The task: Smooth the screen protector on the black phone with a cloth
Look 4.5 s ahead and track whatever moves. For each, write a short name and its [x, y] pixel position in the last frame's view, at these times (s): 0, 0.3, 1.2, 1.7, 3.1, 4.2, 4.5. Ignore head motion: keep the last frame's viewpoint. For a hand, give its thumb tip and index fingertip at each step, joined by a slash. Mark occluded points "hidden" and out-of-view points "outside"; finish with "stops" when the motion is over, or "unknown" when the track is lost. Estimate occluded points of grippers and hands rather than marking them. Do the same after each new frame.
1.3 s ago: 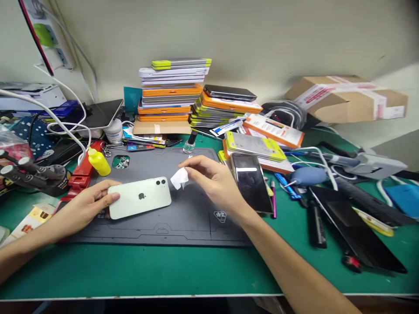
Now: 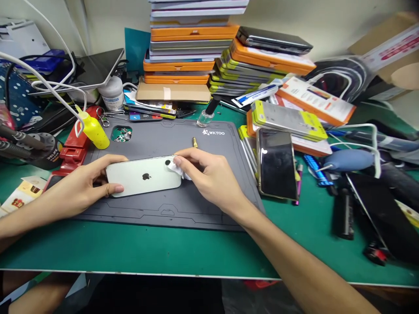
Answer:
small white cloth: [178, 169] [176, 169] [172, 172] [169, 176] [174, 175] stops
right hand: [175, 159]/[171, 164] [173, 160]/[170, 165] [168, 161]/[171, 170] [166, 167]/[171, 174] [168, 167]/[172, 175] [173, 165]/[172, 174] [173, 168]/[172, 173]

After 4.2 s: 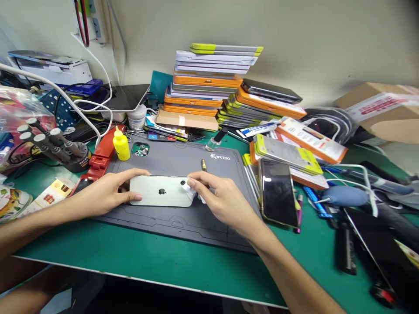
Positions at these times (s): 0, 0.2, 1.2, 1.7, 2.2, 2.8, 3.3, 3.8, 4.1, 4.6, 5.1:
pale green iPhone with black screen: [161, 191] [161, 191] [160, 192] [162, 183] [162, 182] [161, 177] [159, 187] [160, 185] [161, 187] [161, 192] [161, 192]
small white cloth: [191, 189] [190, 189] [212, 174] [202, 174] [190, 177] [204, 182] [205, 178] [209, 179] [212, 180] [218, 181] [187, 197]
left hand: [144, 195]/[147, 176] [144, 195]/[147, 175] [145, 213]/[150, 173] [143, 190]/[147, 177] [141, 186]/[148, 178] [138, 181]/[143, 178] [142, 179]/[143, 171] [144, 197]/[147, 163] [143, 198]/[147, 164] [138, 201]/[149, 162] [145, 189]/[147, 165]
right hand: [189, 180]/[186, 188] [189, 182]/[186, 187] [211, 163]/[204, 162] [206, 171]/[199, 166] [194, 177]/[182, 169] [200, 170]/[188, 167] [208, 177]/[191, 168] [195, 190]/[181, 190] [199, 187]/[184, 189] [224, 174]/[201, 170] [189, 191]/[188, 189]

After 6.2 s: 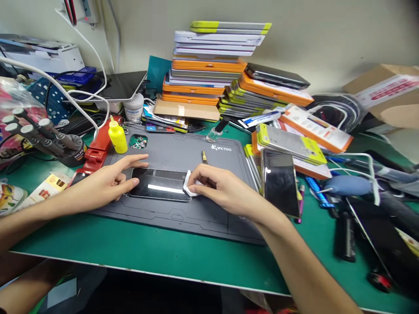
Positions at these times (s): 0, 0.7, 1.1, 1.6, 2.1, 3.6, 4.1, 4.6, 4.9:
small white cloth: [189, 184] [187, 187] [182, 191] [197, 180] [181, 185] [171, 191] [164, 185] [159, 182] [154, 193]
left hand: [140, 182]/[147, 157] [125, 176]/[145, 164] [124, 166]/[128, 170] [123, 166]/[128, 171] [126, 167]/[131, 173] [125, 174]/[133, 178] stops
right hand: [190, 187]/[192, 192] [187, 189]/[189, 196] [181, 192]/[183, 195] [204, 161]/[206, 164] [177, 201]/[174, 173] [160, 206]/[163, 167] [153, 200]/[159, 162] [148, 196]/[154, 160] [144, 211]/[149, 171]

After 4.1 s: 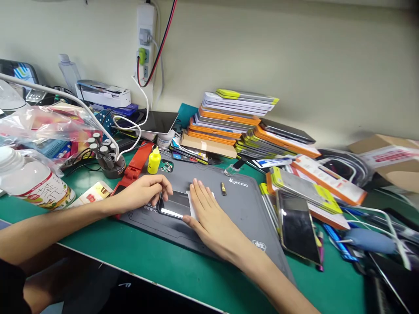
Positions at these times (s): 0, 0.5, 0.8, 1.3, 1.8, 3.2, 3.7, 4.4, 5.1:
small white cloth: [192, 205] [187, 202] [183, 211] [172, 210] [159, 205] [196, 218] [191, 213] [175, 196] [166, 199]
left hand: [163, 190]/[169, 194] [163, 190]/[170, 193] [163, 190]/[170, 193] [159, 178]/[160, 181] [160, 177]/[157, 179] [160, 182]/[161, 185] stops
right hand: [180, 218]/[188, 184] [176, 213]/[183, 181] [171, 227]/[179, 190] [155, 222]/[164, 186] [136, 218]/[155, 184] [182, 229]/[194, 194] [177, 225]/[188, 190] [157, 208]/[169, 181] [132, 223]/[150, 186]

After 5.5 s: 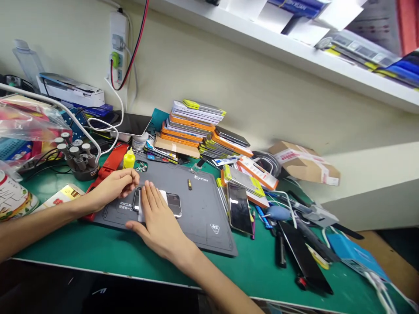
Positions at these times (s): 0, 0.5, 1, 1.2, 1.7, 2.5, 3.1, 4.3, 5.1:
small white cloth: [143, 206] [166, 210] [169, 211] [169, 196] [168, 200] [161, 211] [145, 207] [205, 182] [189, 192]
left hand: [137, 181]/[137, 184] [137, 183]/[137, 187] [137, 183]/[137, 188] [137, 184]/[138, 188] [137, 186]/[139, 188] [138, 183]/[139, 186] [138, 184]/[139, 187] [133, 181]/[130, 183] [131, 162]/[123, 144]
right hand: [124, 219]/[141, 186] [155, 222]/[163, 191] [159, 224]/[169, 193] [160, 205]/[168, 182] [157, 206]/[166, 182] [147, 222]/[157, 190] [126, 222]/[139, 187] [208, 174]/[197, 166] [194, 188]/[189, 185]

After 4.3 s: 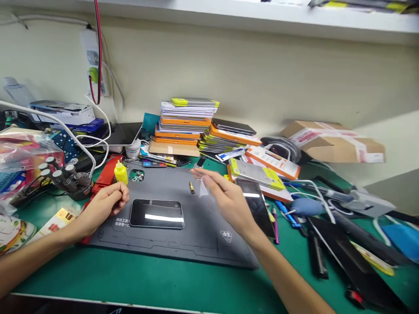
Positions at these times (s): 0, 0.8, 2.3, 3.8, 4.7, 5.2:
small white cloth: [204, 188] [190, 200] [187, 198] [188, 200] [186, 196] [185, 197]
small yellow squeeze bottle: [121, 174] [121, 174] [149, 203] [129, 198] [146, 196] [142, 194]
left hand: [125, 198]/[123, 200] [120, 177]/[110, 160] [141, 206]/[148, 195] [124, 193]/[130, 191] [140, 195]/[146, 187] [138, 192]/[141, 184]
right hand: [205, 179]/[194, 170] [194, 195]/[189, 192] [192, 194]/[183, 189] [190, 197]/[184, 186] stops

